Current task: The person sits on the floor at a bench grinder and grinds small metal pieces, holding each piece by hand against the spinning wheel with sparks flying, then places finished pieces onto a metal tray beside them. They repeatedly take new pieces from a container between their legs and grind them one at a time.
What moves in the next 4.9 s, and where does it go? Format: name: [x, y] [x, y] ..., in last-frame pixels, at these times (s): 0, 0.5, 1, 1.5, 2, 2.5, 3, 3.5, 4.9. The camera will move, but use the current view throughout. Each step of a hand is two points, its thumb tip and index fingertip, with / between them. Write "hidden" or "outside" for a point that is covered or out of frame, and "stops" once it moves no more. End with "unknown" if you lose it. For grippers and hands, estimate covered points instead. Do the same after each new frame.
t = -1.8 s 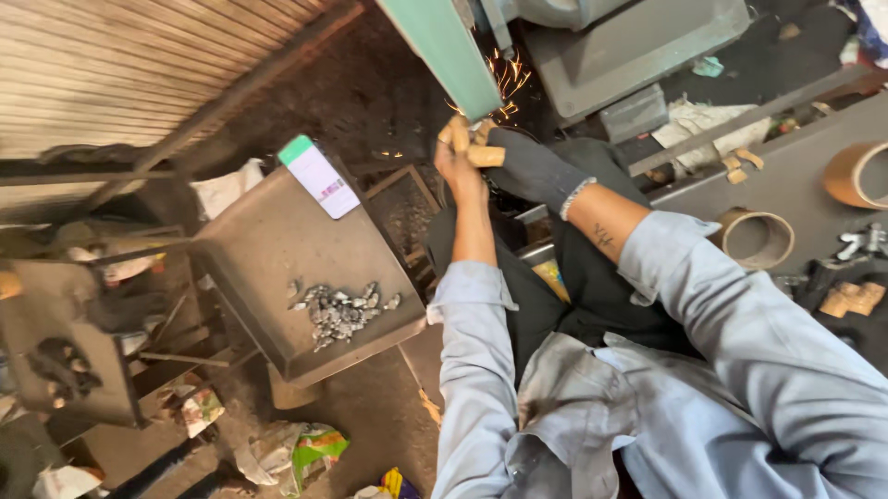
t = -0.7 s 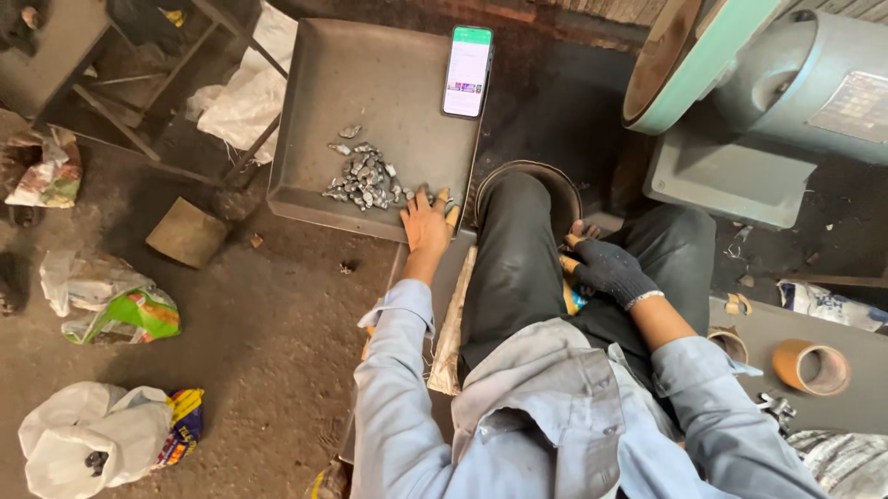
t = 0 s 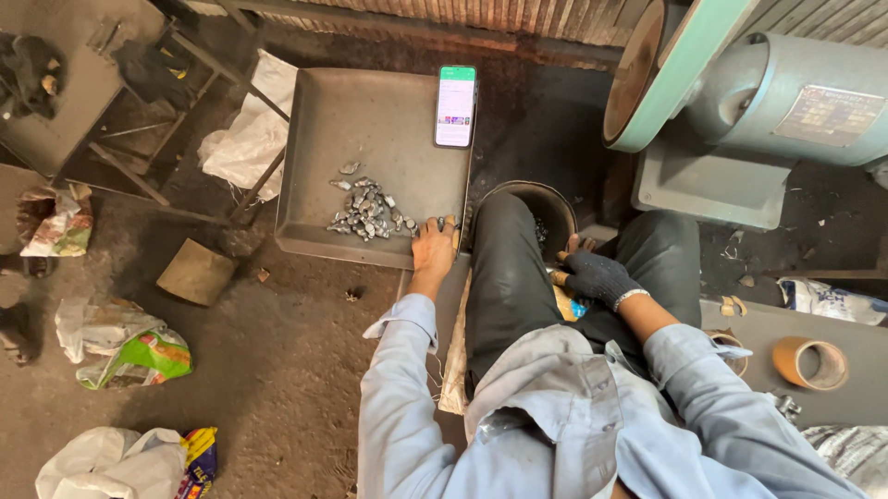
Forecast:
handful of small metal pieces: [401, 223] [404, 212] [414, 200] [460, 133] [454, 170] [449, 205] [564, 305] [558, 335] [544, 346]
left hand: [460, 227]/[453, 210] [424, 184]/[415, 177] [420, 167]/[417, 161] [466, 134]/[469, 120] [447, 186]/[438, 160] [456, 193]/[449, 182] [561, 262]/[592, 270] [550, 283]/[578, 308] [529, 302]/[565, 313]
right hand: [553, 278]/[558, 260] [554, 280]/[560, 266] [550, 280]/[555, 266] [552, 280]/[559, 266] [549, 283]/[555, 271] [551, 275]/[552, 268] [570, 269]/[563, 273] [556, 281]/[550, 263] [545, 268]/[544, 249]

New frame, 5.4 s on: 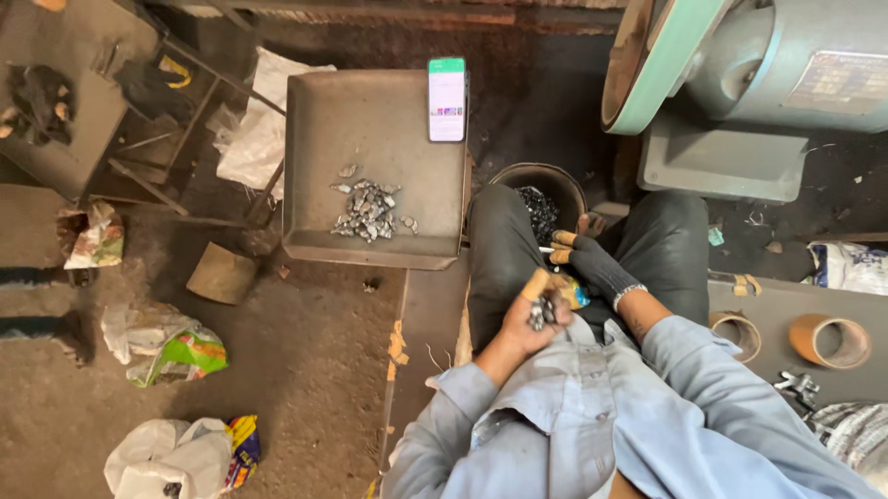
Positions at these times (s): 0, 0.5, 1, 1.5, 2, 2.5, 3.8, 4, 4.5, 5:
handful of small metal pieces: [542, 313] [553, 305] [547, 319] [591, 315] [572, 290] [491, 259] hidden hidden hidden hidden
small metal piece: hidden hidden hidden hidden hidden hidden [603, 192] [605, 197] [570, 148] [595, 159]
left hand: [542, 273]/[564, 286] [537, 279]/[555, 292] [534, 282]/[561, 284] [613, 289]/[622, 301] [577, 259]/[596, 269] [487, 226]/[494, 226] [584, 208]/[582, 209] [594, 210]/[591, 191] [556, 148]/[557, 148] [603, 180]/[600, 168]
right hand: [549, 255]/[547, 234] [548, 253]/[546, 232] [550, 251]/[547, 231] [548, 250]/[544, 234] [552, 253]/[553, 235] [558, 245]/[560, 228] [609, 206]/[623, 172] [602, 199]/[610, 184] [564, 182]/[564, 155] [606, 160]/[603, 161]

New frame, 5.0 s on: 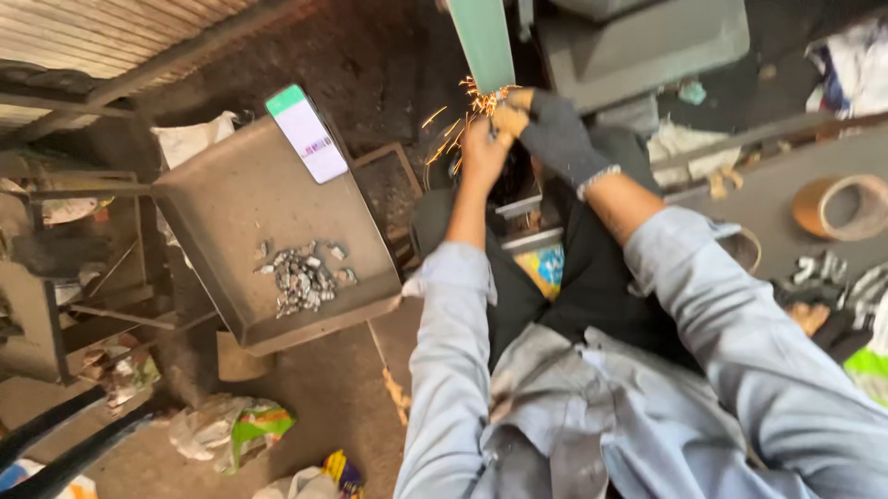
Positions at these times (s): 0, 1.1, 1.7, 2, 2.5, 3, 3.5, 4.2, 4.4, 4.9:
small metal piece: [495, 109] [455, 110] hidden hidden hidden hidden hidden hidden hidden hidden
small metal piece: hidden hidden hidden hidden [497, 106] [506, 158] [480, 106] [494, 107] [494, 111] [494, 117]
left hand: [518, 123]/[511, 110] [451, 104]/[439, 90] [524, 194]/[529, 176] [543, 210]/[546, 215] [495, 123]/[510, 119] [506, 172]/[501, 172] [472, 114]/[469, 100] [517, 124]/[516, 119] [517, 131]/[514, 126] [487, 126]/[487, 112]
right hand: [500, 114]/[502, 111] [470, 143]/[455, 127] [521, 194]/[520, 168] [526, 195]/[525, 173] [490, 136]/[489, 134] [513, 172]/[519, 122] [479, 134]/[471, 131] [500, 113]/[501, 115] [494, 109]/[497, 118] [504, 121]/[491, 119]

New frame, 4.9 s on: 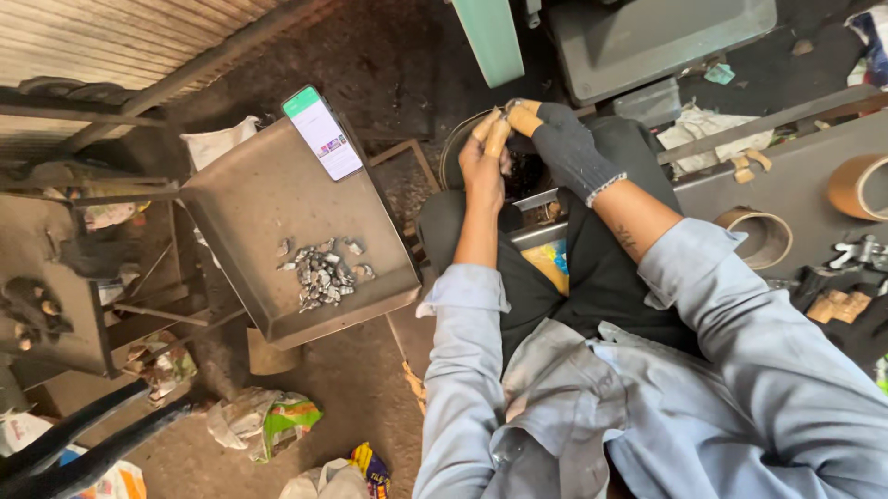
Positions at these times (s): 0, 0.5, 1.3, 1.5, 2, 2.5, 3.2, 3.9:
small metal piece: hidden hidden [509, 95] [505, 102] [520, 151] [474, 110] [504, 101] [488, 99]
left hand: [500, 120]/[500, 105] [476, 110]/[445, 100] [505, 101]/[516, 99] [502, 115]/[510, 114] [528, 151]/[506, 127] [487, 128]/[483, 119] [524, 130]/[515, 122] [477, 92]/[473, 78]
right hand: [517, 113]/[503, 112] [511, 167]/[481, 135] [496, 113]/[500, 113] [489, 123]/[494, 127] [520, 131]/[511, 132] [488, 148]/[480, 116] [507, 120]/[514, 121] [493, 124]/[484, 114]

